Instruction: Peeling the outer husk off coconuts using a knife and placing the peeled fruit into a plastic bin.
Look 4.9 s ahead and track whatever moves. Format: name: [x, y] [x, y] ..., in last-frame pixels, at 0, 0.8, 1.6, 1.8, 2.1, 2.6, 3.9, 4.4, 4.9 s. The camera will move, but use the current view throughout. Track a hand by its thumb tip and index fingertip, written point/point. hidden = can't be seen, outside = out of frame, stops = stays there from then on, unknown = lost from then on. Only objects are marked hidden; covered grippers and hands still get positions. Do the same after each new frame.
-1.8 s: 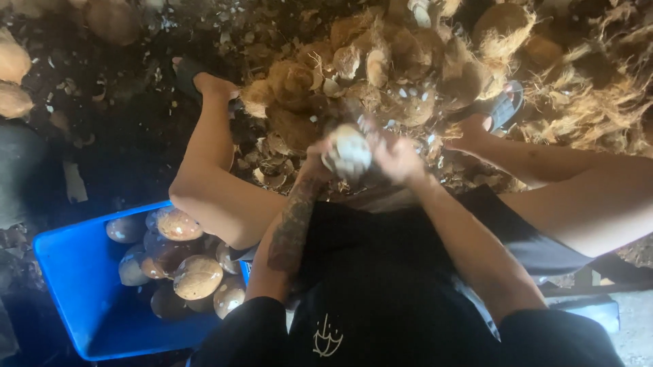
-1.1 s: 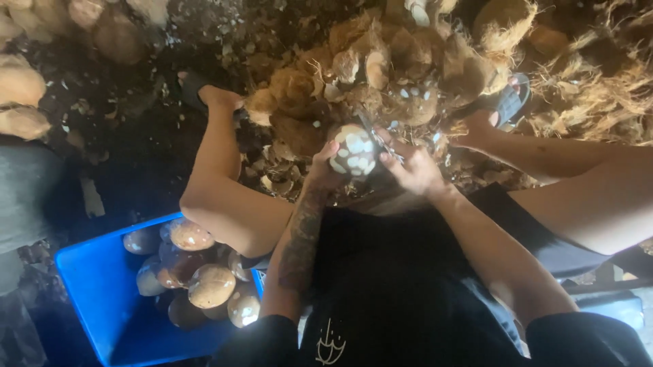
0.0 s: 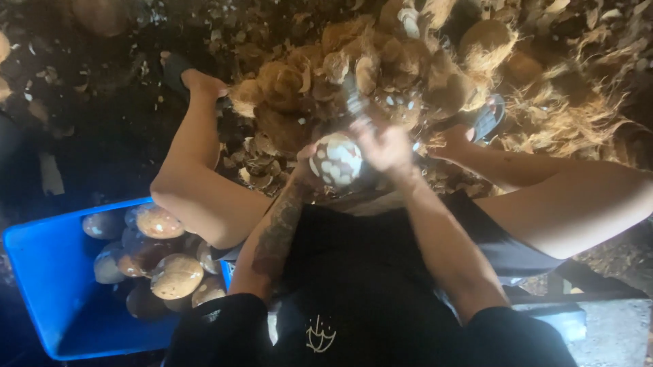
white-patched peeled coconut: [337, 160] [341, 148] [329, 145] [325, 145] [325, 145] [313, 140] [116, 212] [153, 243] [166, 252]
small paring knife: [354, 102] [370, 111] [390, 51] [386, 51] [394, 59] [396, 93] hidden [223, 213] [223, 213]
left hand: [316, 144]/[340, 141] [322, 148]/[344, 117] [304, 144]/[321, 125] [335, 160]/[319, 140] [338, 160]/[322, 134] [295, 129]/[311, 127] [149, 201]/[100, 207] [173, 234]/[132, 244] [186, 250]/[148, 252]
right hand: [359, 131]/[358, 141] [376, 141]/[371, 132] [376, 81]/[410, 53] [380, 77]/[405, 49] [381, 79]/[407, 57] [435, 86]/[445, 74] [260, 124]/[235, 105] [195, 95]/[207, 90] [189, 109]/[200, 102]

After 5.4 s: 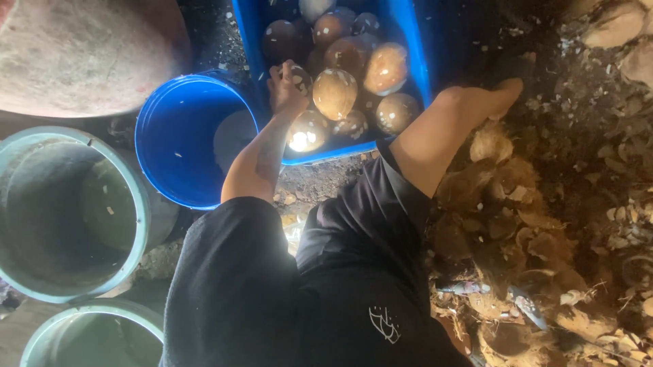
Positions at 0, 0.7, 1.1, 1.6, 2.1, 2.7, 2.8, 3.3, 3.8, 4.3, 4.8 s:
white-patched peeled coconut: [296, 82] [306, 72] [296, 75] [285, 73] [281, 73] [292, 62] stops
tan oval peeled coconut: [335, 93] [335, 93] [335, 93] [335, 93] [335, 93] [335, 93] [335, 93] [336, 25] [354, 6] outside outside
round brown peeled coconut: [307, 131] [307, 131] [307, 131] [307, 131] [307, 131] [307, 131] [307, 131] [307, 131] [307, 131] [320, 139] [328, 83]
left hand: [304, 96]/[294, 61] [318, 89]/[303, 53] [317, 82]/[283, 52] [293, 56]/[263, 61] [280, 53]/[274, 68] [333, 76]/[301, 47] [350, 94]/[319, 53] [351, 27]/[326, 9] [348, 20]/[348, 10] [349, 143]/[331, 117] [327, 58]/[328, 53]
right hand: [518, 94]/[512, 80] [552, 49]/[543, 33] [535, 29]/[523, 15] [535, 18]/outside [528, 21]/[514, 4] [530, 16]/outside [530, 19]/outside [530, 21]/outside [542, 16]/outside [548, 20]/outside [547, 22]/outside

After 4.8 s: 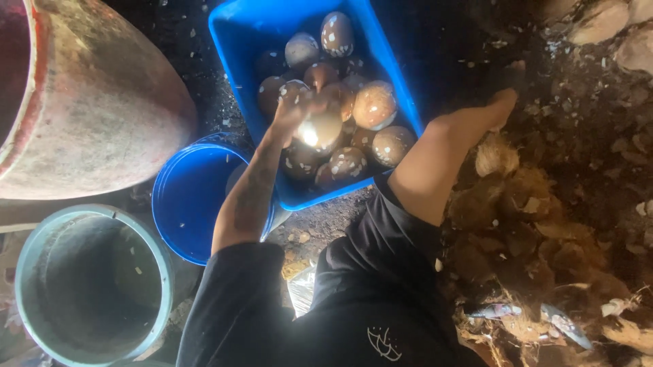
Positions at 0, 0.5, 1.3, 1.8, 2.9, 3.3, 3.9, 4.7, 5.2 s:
large curved machete: [507, 310] [507, 310] [507, 310] [507, 310] outside outside [642, 308] outside outside
round brown peeled coconut: [320, 126] [355, 57] outside stops
fibrous pointed coconut: [497, 157] [497, 157] [497, 157] [497, 157] [497, 157] [527, 117] [549, 91] [569, 287] [558, 305]
left hand: [322, 101]/[324, 96] [352, 49]/[337, 34] [460, 80]/[462, 66] [528, 186]/[527, 175] [542, 117]/[508, 103] [499, 39]/[480, 41] [508, 99]/[504, 81] [527, 208]/[526, 226] [537, 244]/[519, 250]
right hand: [511, 100]/[508, 71] [510, 94]/[500, 63] [538, 123]/[526, 95] [582, 297]/[582, 296] [558, 296]/[586, 310] [542, 297]/[573, 308] [523, 272]/[548, 284] [563, 348]/[573, 352] outside

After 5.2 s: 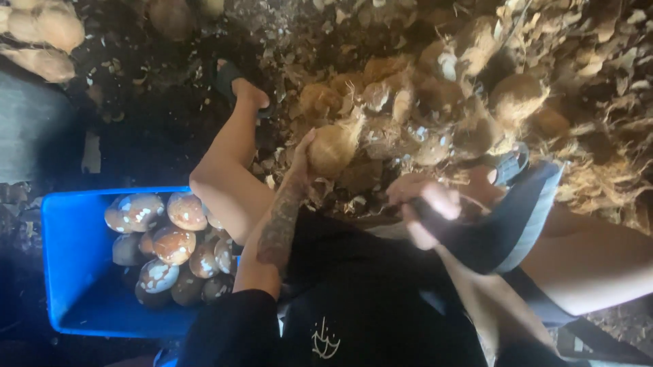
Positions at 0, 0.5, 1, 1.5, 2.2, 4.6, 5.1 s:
large curved machete: [505, 224] [437, 154] [405, 128] [422, 105] [398, 112] [418, 92] [418, 92]
fibrous pointed coconut: [334, 149] [323, 153] [326, 157] [337, 167] [338, 167] [365, 154] [366, 149]
left hand: [310, 127]/[329, 133] [306, 136]/[321, 142] [298, 140]/[323, 140] [314, 156]/[324, 158] [307, 162]/[319, 156] [362, 179]/[353, 123] [351, 169]/[351, 123]
right hand: [401, 201]/[392, 200] [384, 201]/[391, 178] [393, 171]/[391, 173] [417, 141]/[430, 130] [401, 137]/[406, 125] [391, 110]/[382, 118] [441, 86]/[424, 74]

